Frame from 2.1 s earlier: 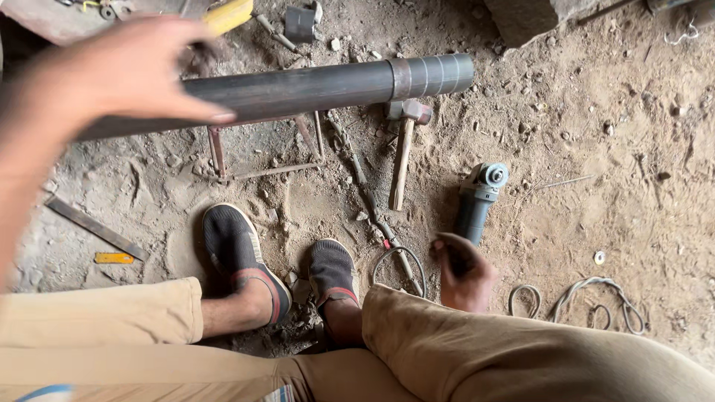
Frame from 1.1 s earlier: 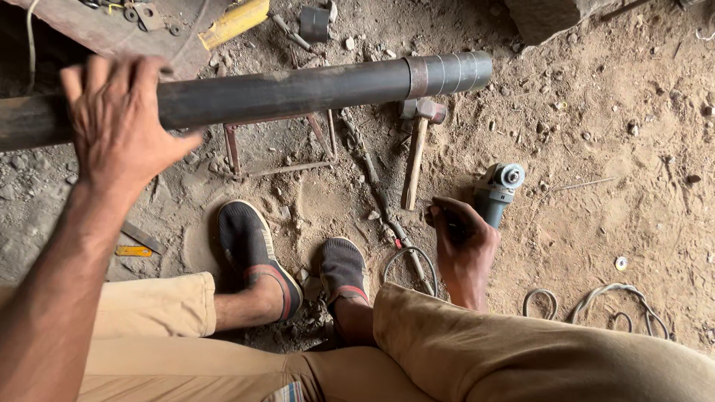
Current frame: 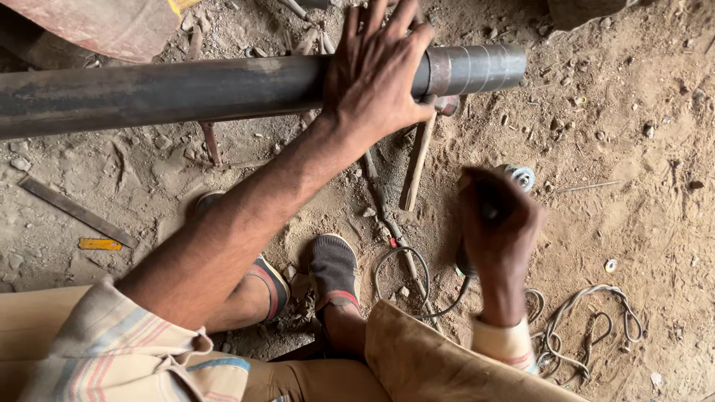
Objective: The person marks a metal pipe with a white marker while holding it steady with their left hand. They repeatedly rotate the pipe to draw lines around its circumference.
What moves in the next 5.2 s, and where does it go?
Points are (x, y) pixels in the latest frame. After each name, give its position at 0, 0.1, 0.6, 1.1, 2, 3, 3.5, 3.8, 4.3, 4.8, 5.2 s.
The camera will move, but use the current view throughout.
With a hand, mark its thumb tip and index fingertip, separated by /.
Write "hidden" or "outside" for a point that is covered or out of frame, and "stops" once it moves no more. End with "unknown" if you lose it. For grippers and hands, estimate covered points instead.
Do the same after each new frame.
long dark metal pipe: (255, 87) (254, 88) (254, 98) (255, 101) (261, 93) (231, 60) (226, 62) (218, 67) (238, 78) (255, 88) (250, 89)
small white chalk marker: hidden hidden hidden hidden (436, 95) (430, 213) (428, 214) (428, 211) (477, 173) (454, 114) (430, 53)
left hand: (427, 107)/(419, 36) (433, 108)/(424, 31) (442, 109)/(425, 38) (444, 113)/(429, 43) (431, 59)/(428, 34) (142, 122)/(126, 73) (138, 74)/(107, 55) (147, 93)/(105, 35) (430, 108)/(423, 6) (437, 111)/(428, 30) (437, 110)/(423, 34)
right hand: (466, 179)/(465, 168) (478, 144)/(474, 140) (438, 37)/(441, 38) (437, 23)/(441, 29) (442, 89)/(443, 95) (440, 223)/(439, 213) (440, 225)/(439, 214) (438, 219)/(439, 209) (484, 184)/(490, 173) (489, 120)/(485, 114) (442, 46)/(446, 50)

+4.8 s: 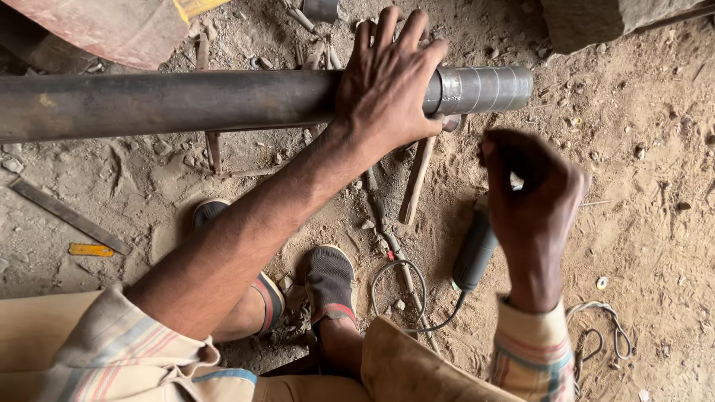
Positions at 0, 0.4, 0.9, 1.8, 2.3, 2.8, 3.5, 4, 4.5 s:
long dark metal pipe: (261, 98) (259, 99) (263, 95) (260, 86) (255, 71) (229, 67) stops
small white chalk marker: (460, 133) (440, 74) hidden hidden hidden (426, 238) stops
left hand: (441, 128)/(435, 50) (441, 127)/(429, 54) (438, 122)/(432, 52) (441, 99)/(434, 48) (435, 116)/(430, 31) (423, 103)/(431, 32) (427, 106)/(433, 46) (429, 105)/(434, 47) (425, 103)/(438, 25)
right hand: (494, 141)/(490, 135) (452, 68)/(455, 72) (445, 59)/(448, 65) (457, 101)/(454, 98) (459, 223)/(461, 211) (435, 246)/(435, 236) stops

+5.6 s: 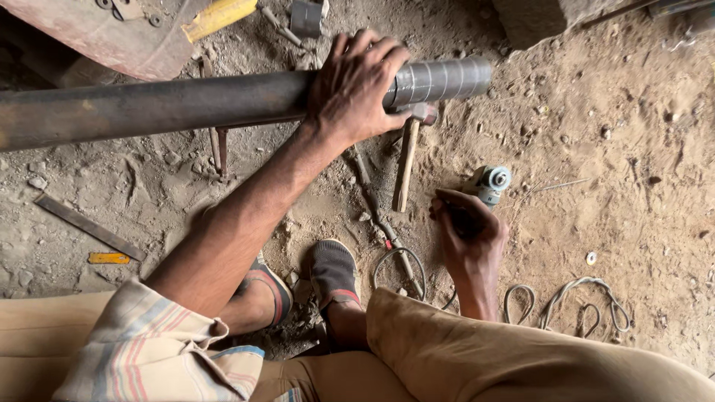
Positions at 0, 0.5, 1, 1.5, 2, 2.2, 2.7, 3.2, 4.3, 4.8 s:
long dark metal pipe: (246, 99) (250, 98) (254, 96) (285, 103) stops
small white chalk marker: (431, 192) (440, 198) (460, 207) (508, 204) (498, 206) stops
right hand: (438, 204)/(444, 194) (443, 207)/(449, 194) (467, 220)/(473, 209) (507, 209)/(512, 207) (494, 215)/(500, 206) (493, 218)/(501, 205) (490, 215)/(497, 206) stops

